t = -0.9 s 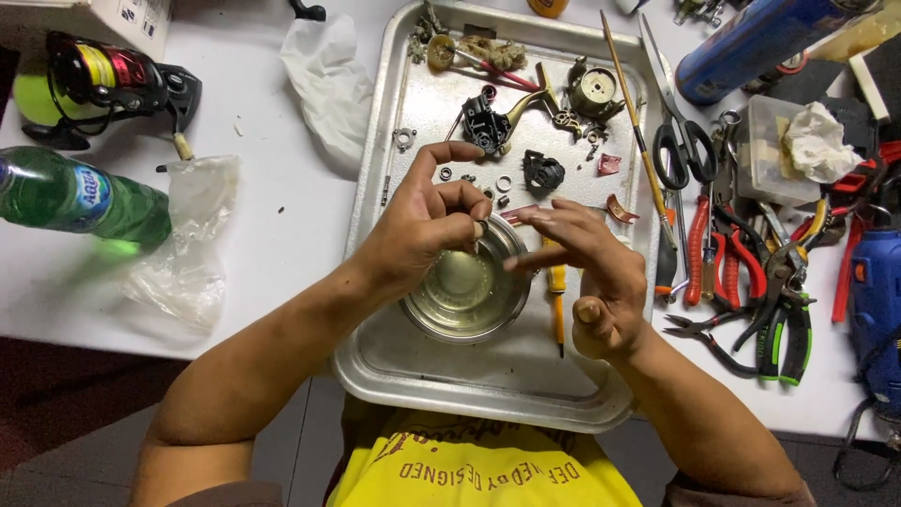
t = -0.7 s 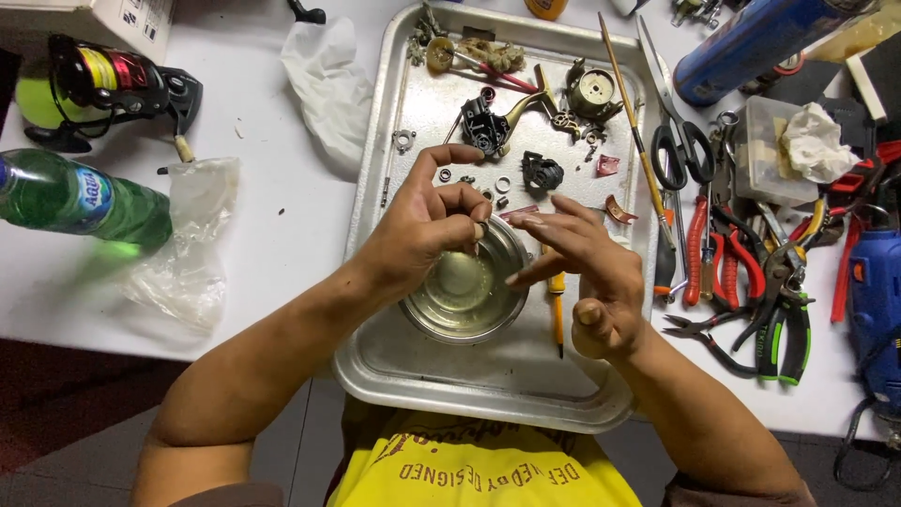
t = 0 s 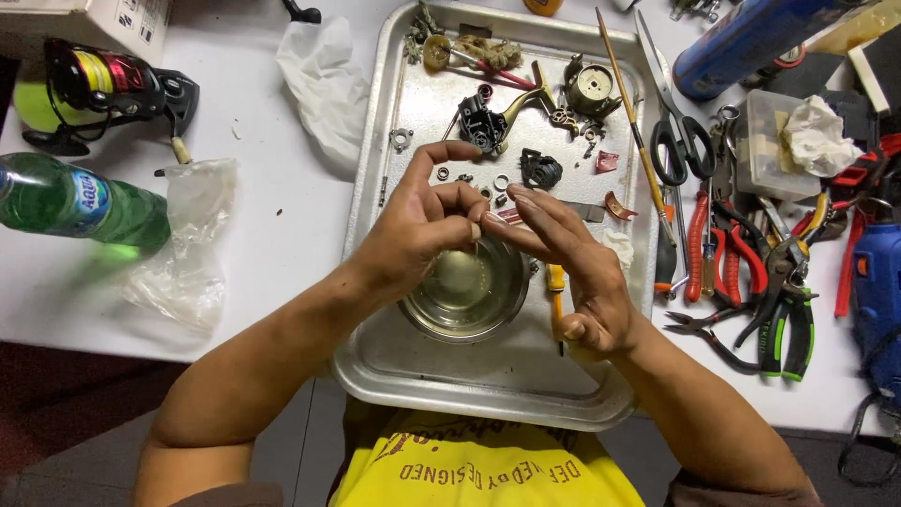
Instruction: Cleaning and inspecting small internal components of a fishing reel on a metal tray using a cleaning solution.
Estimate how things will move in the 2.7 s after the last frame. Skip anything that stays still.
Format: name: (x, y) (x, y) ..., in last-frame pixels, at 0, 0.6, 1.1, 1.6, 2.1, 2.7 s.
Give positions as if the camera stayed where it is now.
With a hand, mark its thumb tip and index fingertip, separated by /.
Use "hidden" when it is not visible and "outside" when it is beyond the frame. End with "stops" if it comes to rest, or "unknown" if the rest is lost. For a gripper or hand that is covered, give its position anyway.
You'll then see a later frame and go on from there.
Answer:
right hand: (575, 343)/(515, 201) (548, 356)/(501, 207) (553, 352)/(507, 201) (584, 345)/(529, 213) (577, 342)/(514, 230) (565, 319)/(526, 225)

